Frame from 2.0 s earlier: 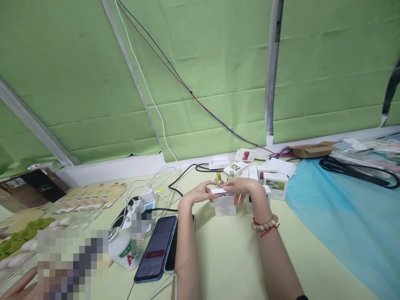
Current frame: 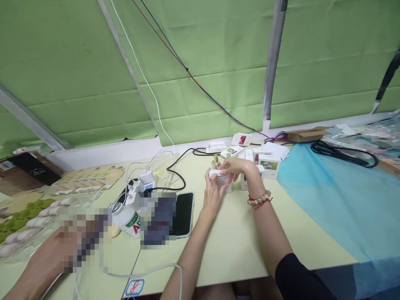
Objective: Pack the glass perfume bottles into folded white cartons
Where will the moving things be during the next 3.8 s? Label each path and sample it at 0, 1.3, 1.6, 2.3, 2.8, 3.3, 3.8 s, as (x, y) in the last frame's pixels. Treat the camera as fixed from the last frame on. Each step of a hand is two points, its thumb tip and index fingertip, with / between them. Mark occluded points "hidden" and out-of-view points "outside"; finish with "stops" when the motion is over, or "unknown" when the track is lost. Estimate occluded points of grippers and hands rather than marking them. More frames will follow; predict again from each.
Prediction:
white carton with yellow picture: (223, 180) (223, 181) (224, 181) (243, 190) (251, 188) (257, 182) (255, 182)
left hand: (226, 184)/(218, 174) (229, 182)/(217, 169) (233, 187)/(215, 170) (249, 198)/(239, 187) (250, 198)/(236, 182) (255, 193)/(243, 179) (255, 195)/(244, 179)

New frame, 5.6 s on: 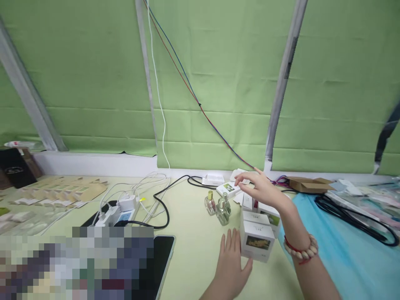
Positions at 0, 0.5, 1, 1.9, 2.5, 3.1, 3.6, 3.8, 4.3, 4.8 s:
white carton with red picture: (238, 175) hidden hidden (207, 226) (204, 216) (207, 214) (209, 217) (210, 216) (213, 219) (213, 219)
white folded cardboard insert: (279, 197) (279, 197) (279, 197) (279, 197) (275, 189) (275, 193) (270, 191) (271, 192) (301, 181) (242, 179)
left hand: (251, 255)/(239, 231) (252, 258)/(239, 233) (248, 259)/(239, 233) (210, 222)/(197, 216) (200, 222)/(189, 212) (201, 227)/(200, 217) (201, 227)/(201, 218) (201, 227)/(200, 217) (199, 230)/(193, 208) (228, 234)/(207, 218)
right hand: (239, 181)/(234, 183) (223, 177)/(223, 172) unknown

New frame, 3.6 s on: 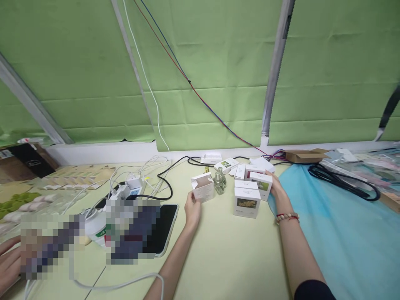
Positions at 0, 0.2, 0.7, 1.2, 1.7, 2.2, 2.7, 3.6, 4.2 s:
white folded cardboard insert: (263, 165) (264, 166) (290, 152) (226, 151) (207, 172) (203, 184) (217, 194) (216, 198) (216, 201)
left hand: (198, 198)/(198, 191) (198, 199)/(197, 191) (196, 200)/(189, 183) (218, 199)/(197, 187) (200, 194)/(197, 184) (208, 195)/(209, 196) (202, 191)/(213, 201) (202, 195)/(196, 179) (198, 194)/(196, 180)
right hand: (262, 171)/(261, 171) (262, 172)/(261, 172) (284, 157)/(281, 154) (224, 185)/(215, 173) (202, 197)/(195, 198) (205, 194)/(196, 191) (218, 179)/(212, 177) (214, 181)/(207, 180) (211, 179)/(207, 181)

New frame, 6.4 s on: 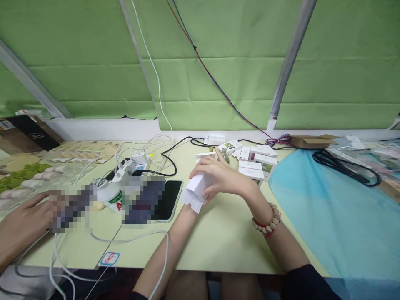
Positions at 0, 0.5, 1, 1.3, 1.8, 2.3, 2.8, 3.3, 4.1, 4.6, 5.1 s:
white folded cardboard insert: (196, 191) (214, 158) (212, 161) (211, 164) (210, 162) (211, 155) (211, 156) (213, 161) (208, 165) (198, 159) (206, 155)
right hand: (204, 193)/(194, 182) (215, 165)/(214, 151) (221, 157)/(215, 156) (217, 163)/(211, 163) (217, 167)/(211, 158) (203, 169)/(211, 138) (203, 164)/(210, 144) (212, 157)/(213, 151) (212, 155)/(211, 161) (192, 165)/(200, 138) (197, 157)/(208, 141)

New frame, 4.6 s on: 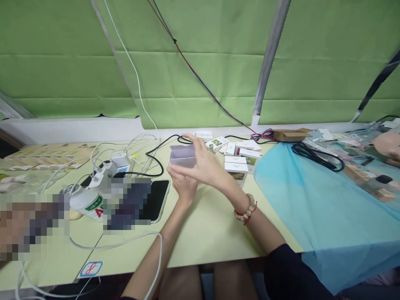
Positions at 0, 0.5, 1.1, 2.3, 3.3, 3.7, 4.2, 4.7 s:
white carton with red picture: (186, 156) (186, 156) (186, 156) (200, 178) stops
white folded cardboard insert: (183, 157) (191, 154) (201, 148) (201, 150) (206, 151) (205, 152) (201, 152) (198, 158)
left hand: (197, 167)/(172, 160) (202, 171)/(178, 156) (198, 167)/(175, 157) (200, 169)/(188, 161) (203, 170)/(199, 165) (203, 169)/(198, 168) (203, 170)/(190, 165) (205, 171)/(192, 164)
right hand: (175, 165)/(182, 136) (181, 156)/(192, 140) (194, 147)/(204, 135) (196, 144)/(207, 135) (203, 143)/(213, 138) (201, 147)/(211, 140) (199, 149)/(207, 140) (189, 160)/(198, 150)

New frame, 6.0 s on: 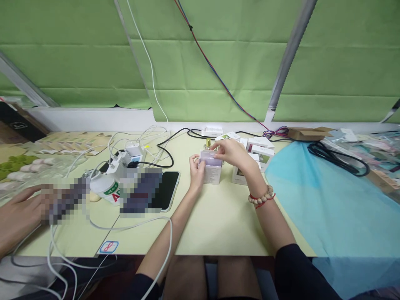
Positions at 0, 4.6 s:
white carton with red picture: (212, 172) (202, 172)
pinkish glass perfume bottle with gold cap: (208, 145) (212, 165)
left hand: (204, 159)/(199, 158) (188, 160)/(189, 165)
right hand: (216, 157)/(212, 152) (211, 170)/(210, 163)

